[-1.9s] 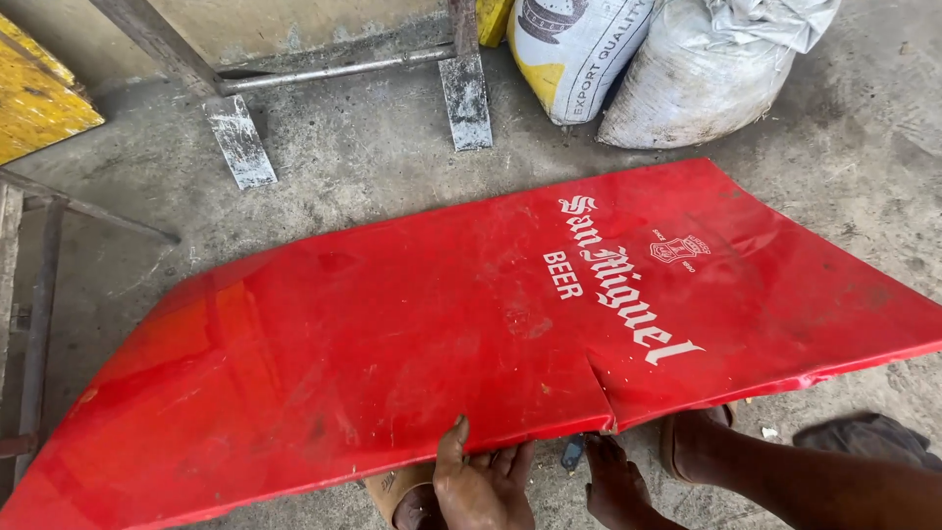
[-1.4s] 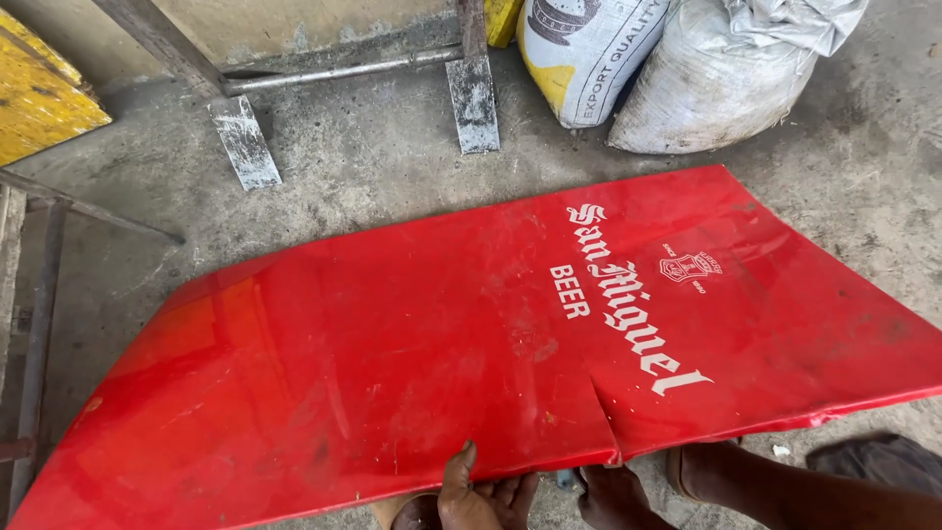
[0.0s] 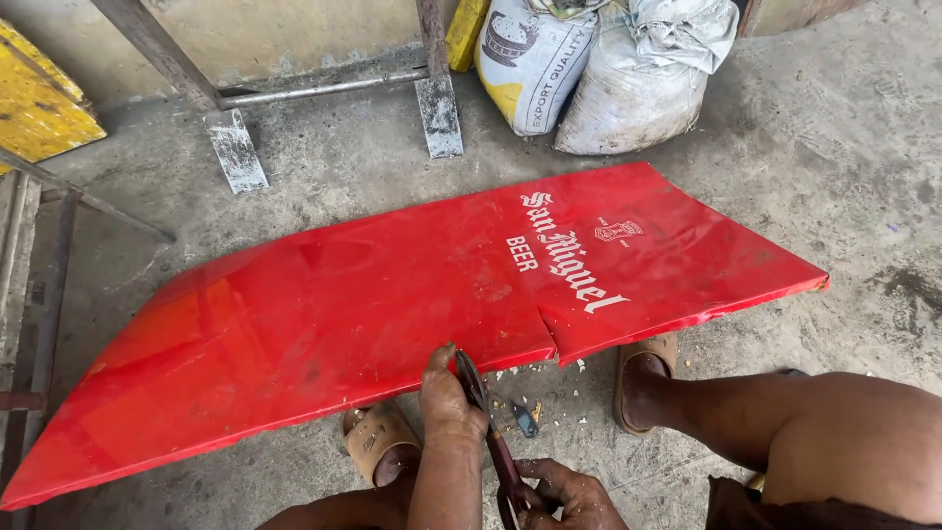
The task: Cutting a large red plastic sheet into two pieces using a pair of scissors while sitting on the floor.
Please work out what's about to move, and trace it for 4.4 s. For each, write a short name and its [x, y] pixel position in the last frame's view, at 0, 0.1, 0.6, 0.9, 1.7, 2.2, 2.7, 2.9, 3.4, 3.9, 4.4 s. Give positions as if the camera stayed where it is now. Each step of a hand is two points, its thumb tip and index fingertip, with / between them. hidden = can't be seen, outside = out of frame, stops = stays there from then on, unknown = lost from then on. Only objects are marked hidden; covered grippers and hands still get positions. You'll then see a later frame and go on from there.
metal shears with dark red handles: [495, 439] [495, 436] [499, 423] [504, 427] [513, 432] [595, 339] [581, 305] [571, 316] [573, 338] [568, 403] [575, 406]
left hand: [448, 349]/[457, 343] [451, 344]/[458, 339] [447, 336]/[451, 333] [441, 336]/[445, 325] [447, 358]/[452, 357] [447, 368]/[457, 368] [443, 371]/[464, 355] [440, 368]/[459, 357] [460, 382]/[469, 380] [475, 381]/[477, 378] [476, 379]/[477, 376]
right hand: [537, 519]/[515, 474] [539, 518]/[518, 471] [560, 442]/[520, 448] [544, 491]/[530, 468] [529, 521]/[528, 498] [602, 356]/[596, 384] [588, 310]/[573, 330] [567, 332]/[562, 341] [580, 342]/[570, 375] [588, 408]/[575, 427] [606, 421]/[580, 431]

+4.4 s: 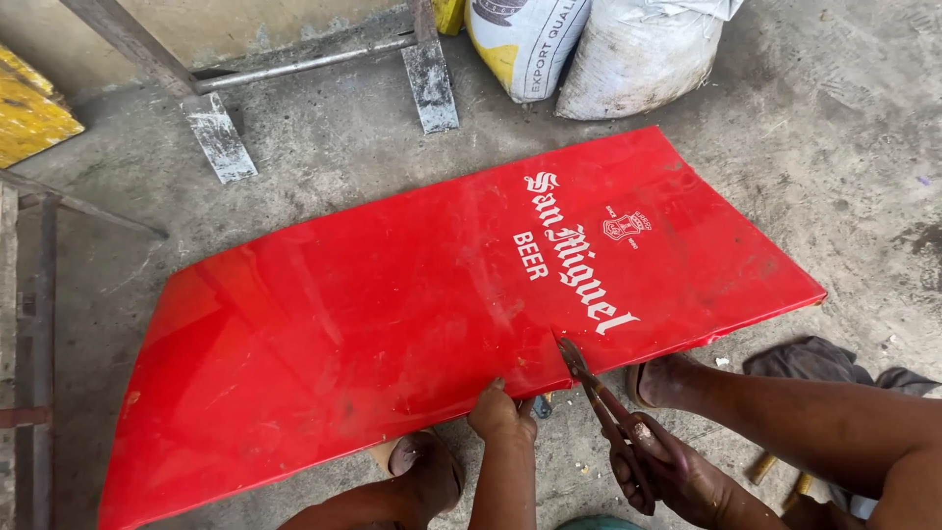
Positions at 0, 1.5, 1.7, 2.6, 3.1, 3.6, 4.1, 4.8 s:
metal shears with dark red handles: [605, 411] [573, 388] [578, 381] [610, 367] [593, 386] [577, 392] stops
left hand: [496, 384]/[497, 380] [488, 382]/[482, 372] [486, 370]/[492, 364] [495, 351]/[477, 352] [497, 391]/[487, 386] [598, 415]/[578, 396] [617, 436]/[580, 398] [612, 429]/[596, 428]
right hand: [640, 429]/[611, 436] [559, 426]/[576, 369] [566, 420]/[579, 352] [585, 385]/[611, 334] [579, 413]/[581, 387] [575, 421]/[575, 390] [579, 432]/[578, 393] [622, 407]/[582, 421]

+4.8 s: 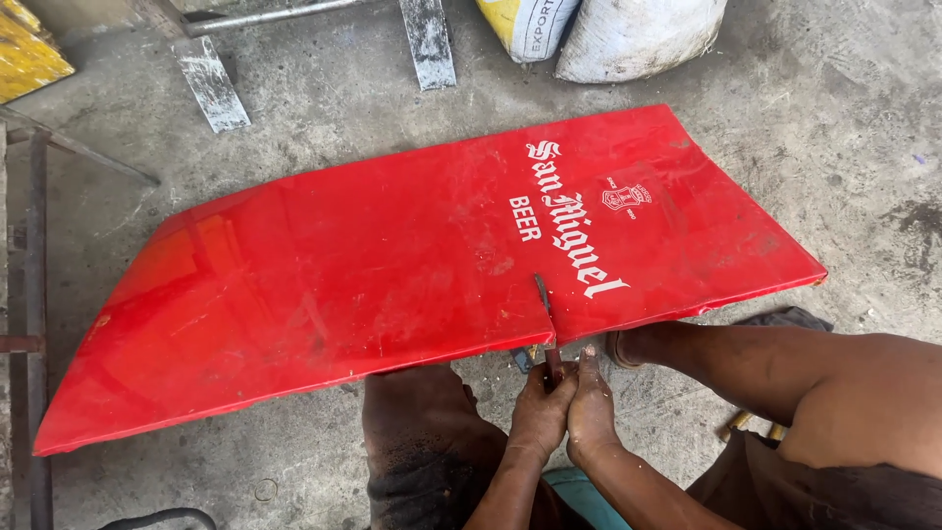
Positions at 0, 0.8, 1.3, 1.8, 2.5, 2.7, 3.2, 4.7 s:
red San Miguel Beer sheet: [434, 268] [421, 271] [432, 260] [431, 261] [434, 261] [430, 262] [434, 264] [427, 249]
left hand: [578, 374]/[565, 375] [481, 338]/[493, 332] [472, 331]/[486, 324] [473, 328]/[485, 323] [573, 368]/[560, 359] [569, 363]/[559, 358] [569, 354]/[556, 361] [484, 319]/[501, 316]
right hand: [589, 354]/[551, 367] [547, 391]/[550, 372] [583, 360]/[552, 360] [541, 363]/[550, 359] [549, 369]/[549, 360] [568, 361]/[552, 370] [564, 348]/[535, 363] [537, 358]/[537, 356]

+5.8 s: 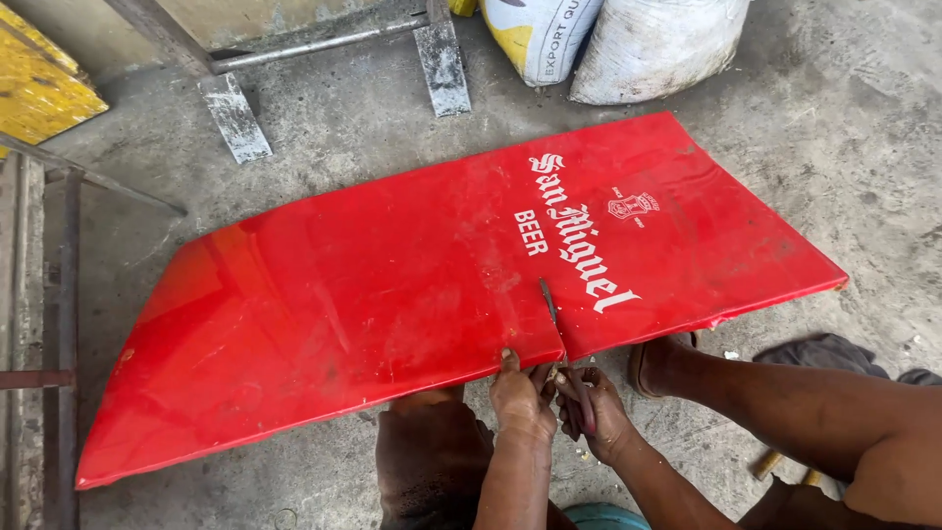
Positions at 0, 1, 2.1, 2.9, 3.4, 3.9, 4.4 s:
left hand: [505, 355]/[522, 349] [594, 383]/[584, 381] [492, 358]/[508, 352] [490, 351]/[505, 345] [492, 356]/[500, 346] [499, 352]/[517, 349] [582, 373]/[584, 374]
right hand: [564, 377]/[570, 378] [612, 362]/[569, 381] [580, 371]/[576, 377] [578, 367]/[566, 365] [556, 367]/[570, 367] [560, 368]/[572, 369] [563, 372]/[567, 369]

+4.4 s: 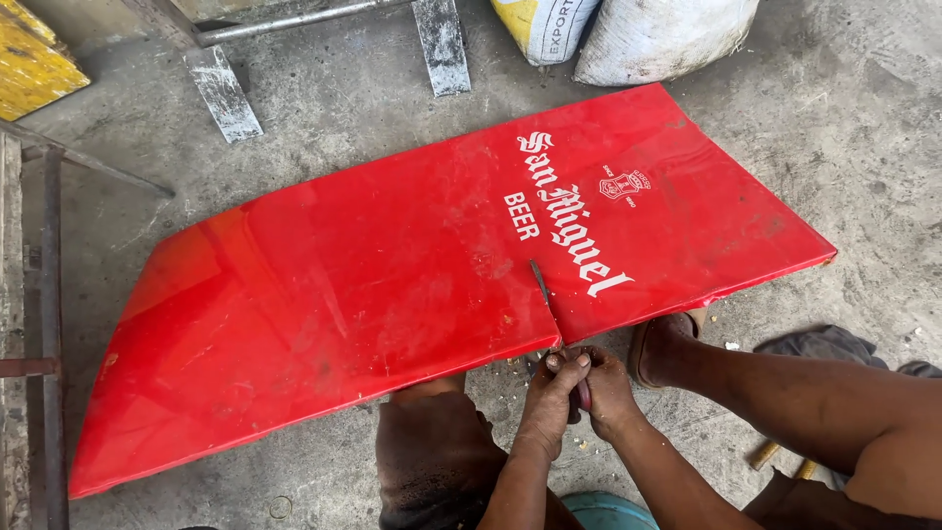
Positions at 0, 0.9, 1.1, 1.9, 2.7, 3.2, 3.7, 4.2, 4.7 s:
red San Miguel Beer sheet: [439, 277] [435, 276] [437, 271] [434, 277] [425, 279] [419, 281] [420, 288] [427, 288] [428, 285]
metal shears with dark red handles: [561, 336] [559, 333] [560, 330] [564, 339] [563, 353] [564, 347] [574, 352] [572, 350] [572, 344]
left hand: [580, 362]/[581, 363] [579, 353]/[567, 355] [577, 354]/[571, 353] [485, 349]/[498, 342] [494, 356]/[505, 350] [489, 357]/[502, 355] [495, 361]/[502, 355] [492, 361]/[501, 356] [593, 370]/[587, 361]
right hand: [559, 361]/[563, 358] [587, 341]/[567, 355] [583, 336]/[568, 352] [556, 351]/[558, 357] [557, 388]/[565, 373] [559, 379]/[564, 372] [577, 373]/[579, 370] [566, 369]/[575, 366] [581, 369]/[577, 357]

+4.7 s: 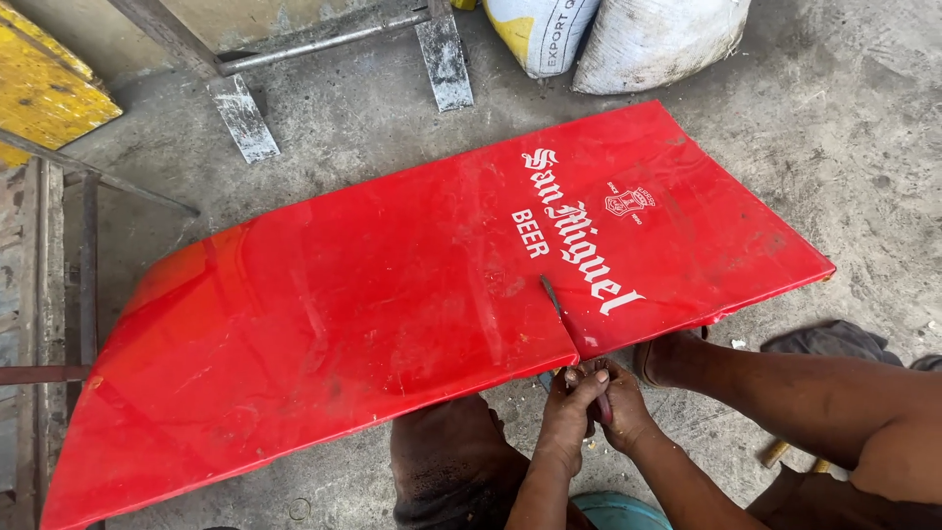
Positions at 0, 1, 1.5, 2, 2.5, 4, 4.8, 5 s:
left hand: [598, 378]/[593, 369] [599, 372]/[580, 360] [598, 375]/[580, 365] [535, 367]/[556, 365] [507, 357]/[527, 351] [569, 365]/[565, 363] [600, 373]/[585, 355] [599, 370]/[584, 355]
right hand: [589, 376]/[585, 364] [608, 347]/[586, 360] [610, 358]/[585, 369] [593, 355]/[583, 371] [592, 368]/[574, 375] [577, 369]/[579, 372] [618, 343]/[585, 349] [617, 346]/[584, 358]

